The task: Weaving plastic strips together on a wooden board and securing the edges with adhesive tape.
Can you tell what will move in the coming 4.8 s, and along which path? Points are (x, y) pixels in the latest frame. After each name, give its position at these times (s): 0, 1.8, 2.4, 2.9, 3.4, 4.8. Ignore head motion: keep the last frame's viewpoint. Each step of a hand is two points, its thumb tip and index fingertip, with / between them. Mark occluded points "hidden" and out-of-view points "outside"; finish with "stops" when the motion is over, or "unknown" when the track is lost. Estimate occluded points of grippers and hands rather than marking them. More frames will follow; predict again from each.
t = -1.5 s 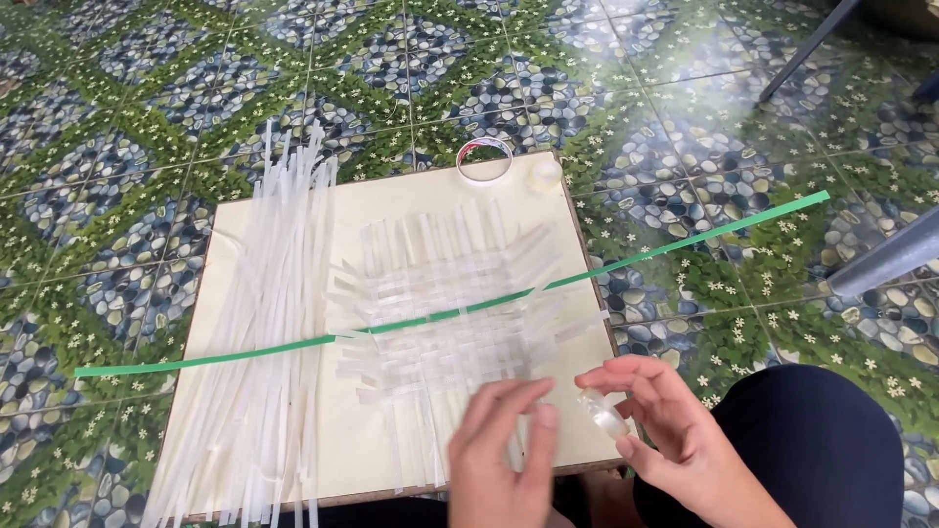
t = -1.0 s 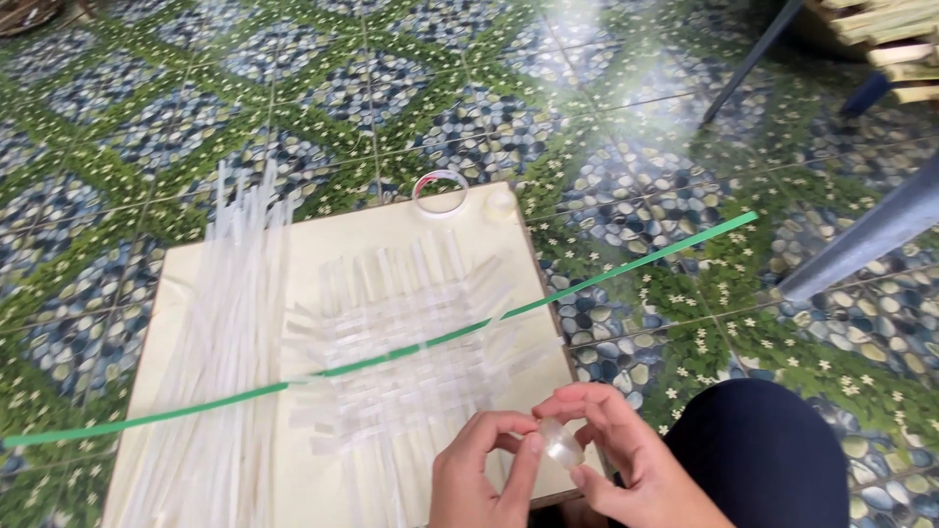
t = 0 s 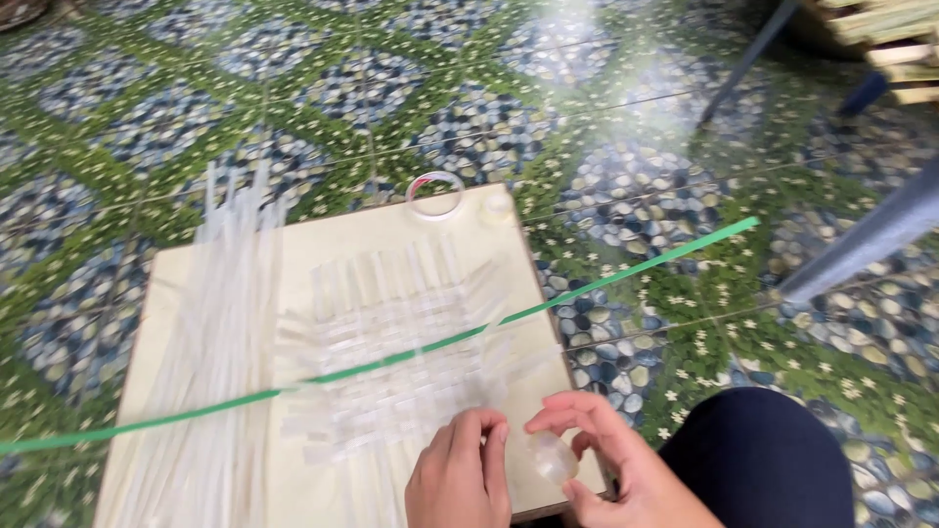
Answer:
clear tape roll: (552, 456) (528, 400) stops

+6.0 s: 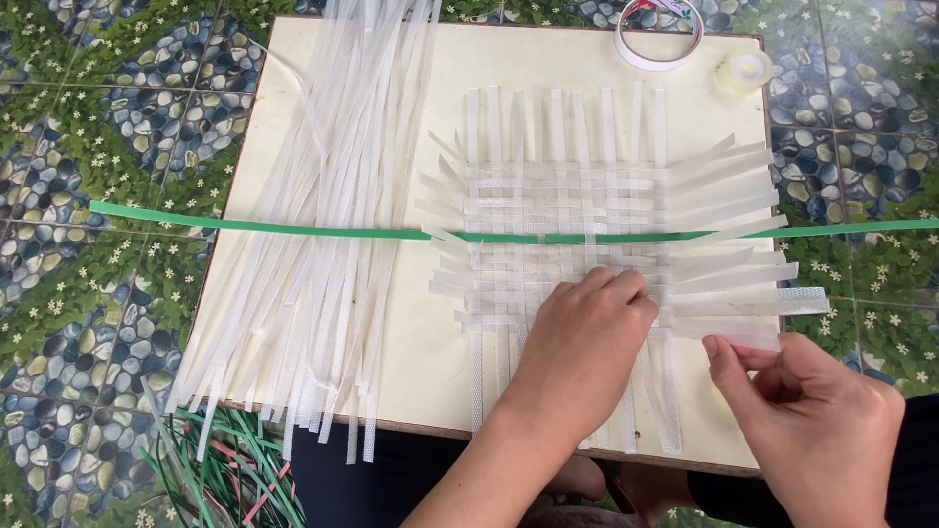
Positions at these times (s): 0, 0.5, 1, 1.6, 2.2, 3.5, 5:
left hand: (594, 331)/(627, 347) (604, 333)/(637, 337) (649, 352)/(663, 290) (662, 356)/(665, 255) (666, 355)/(671, 264) (689, 358)/(680, 292) (672, 362)/(668, 299)
right hand: (720, 344)/(752, 390) (718, 344)/(755, 400) (701, 361)/(708, 361) (680, 375)/(684, 356) (678, 376)/(679, 350) (771, 333)/(798, 361) (729, 272)/(778, 321)

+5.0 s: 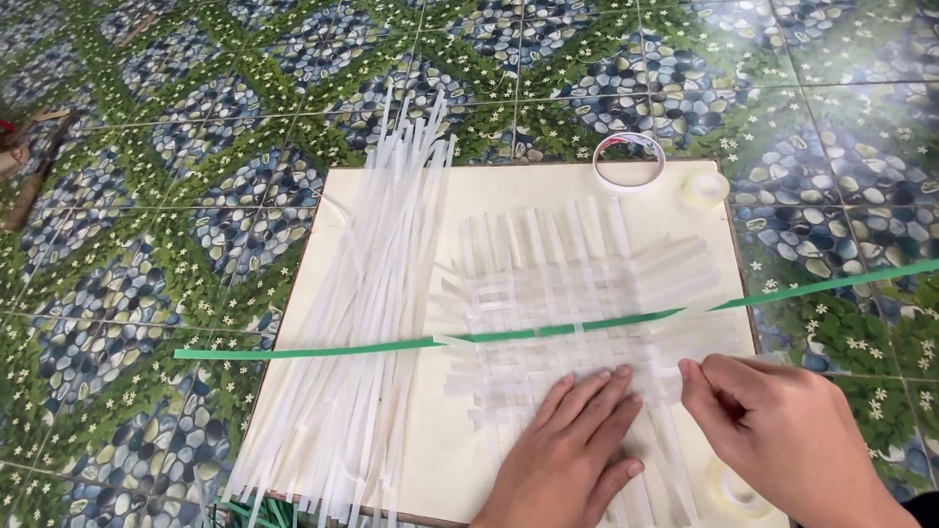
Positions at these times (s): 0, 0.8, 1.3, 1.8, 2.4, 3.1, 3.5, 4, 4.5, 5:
right hand: (693, 375)/(742, 420) (678, 382)/(740, 421) (683, 375)/(745, 419) (684, 375)/(743, 420) (684, 372)/(741, 418) (688, 370)/(737, 416) (678, 378)/(728, 416) (683, 371)/(738, 414) (683, 374)/(731, 413) (750, 372)/(753, 386)

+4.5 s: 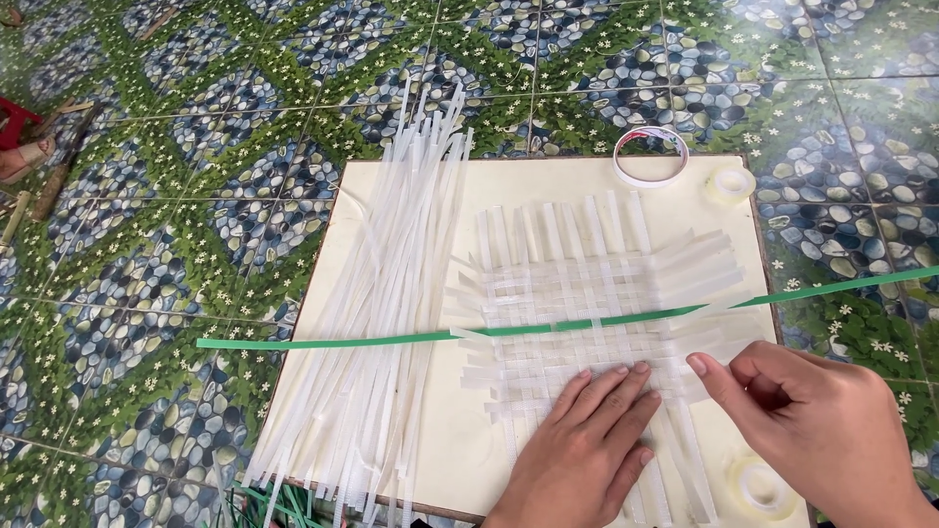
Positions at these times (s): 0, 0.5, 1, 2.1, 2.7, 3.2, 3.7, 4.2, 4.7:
left hand: (650, 446)/(658, 398) (648, 445)/(657, 397) (649, 442)/(657, 394) (642, 439)/(650, 391) (640, 437)/(649, 389) (640, 435)/(649, 388) (642, 434)/(651, 387) (643, 433)/(651, 387) (510, 484)/(496, 417)
right hand: (704, 370)/(753, 411) (775, 369)/(777, 384) (785, 409)/(776, 382) (734, 380)/(759, 406) (740, 363)/(795, 436) (740, 369)/(798, 436) (748, 369)/(803, 439) (737, 376)/(801, 445) (884, 362)/(873, 412)

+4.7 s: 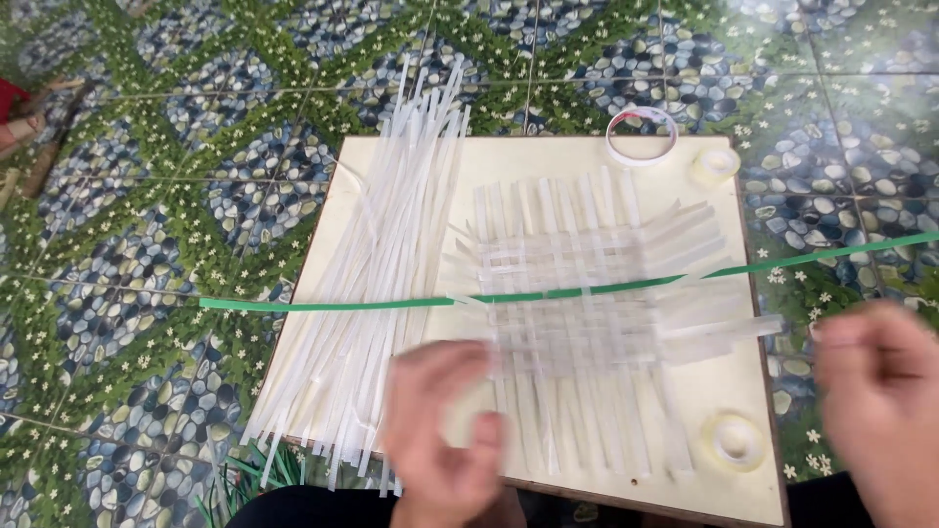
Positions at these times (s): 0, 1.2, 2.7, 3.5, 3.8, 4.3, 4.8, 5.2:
woven white plastic mat with green strip: (566, 296) (584, 282) (581, 294) (570, 298) stops
left hand: (496, 417)/(485, 364) (474, 313)/(480, 287) (494, 368)/(466, 326) (484, 372)/(468, 333) (483, 366)/(473, 334) stops
right hand: (845, 325)/(834, 372) (706, 393)/(703, 356) (744, 361)/(738, 307) (819, 308)/(789, 317) (789, 313)/(755, 324) (764, 317)/(728, 333) (755, 318)/(726, 337) (751, 319)/(725, 339)

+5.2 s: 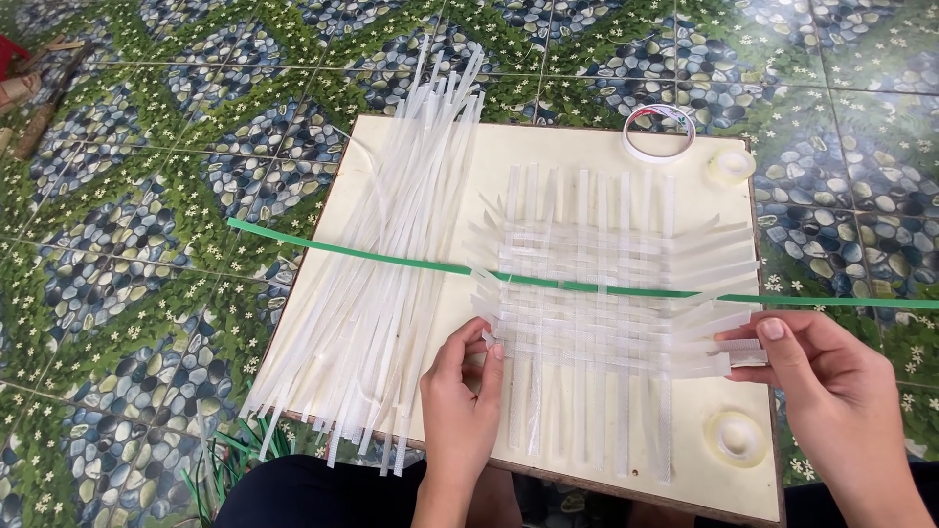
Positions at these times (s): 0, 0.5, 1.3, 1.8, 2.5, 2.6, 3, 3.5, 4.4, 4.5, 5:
single white plastic strip: hidden hidden hidden hidden hidden hidden hidden hidden (605, 176) (606, 183) (619, 158)
left hand: (496, 350)/(486, 324) (496, 349)/(487, 324) (373, 311)/(363, 318) (334, 337)/(333, 356) unknown
right hand: (770, 320)/(740, 338) (766, 322)/(739, 337) (845, 304)/(807, 312) (864, 312)/(820, 321) (861, 309)/(816, 318) (864, 309)/(823, 317) (828, 314)/(842, 274) (858, 364)/(875, 391) (756, 245)/(746, 236) (755, 257)/(730, 252) (756, 232)/(740, 212)

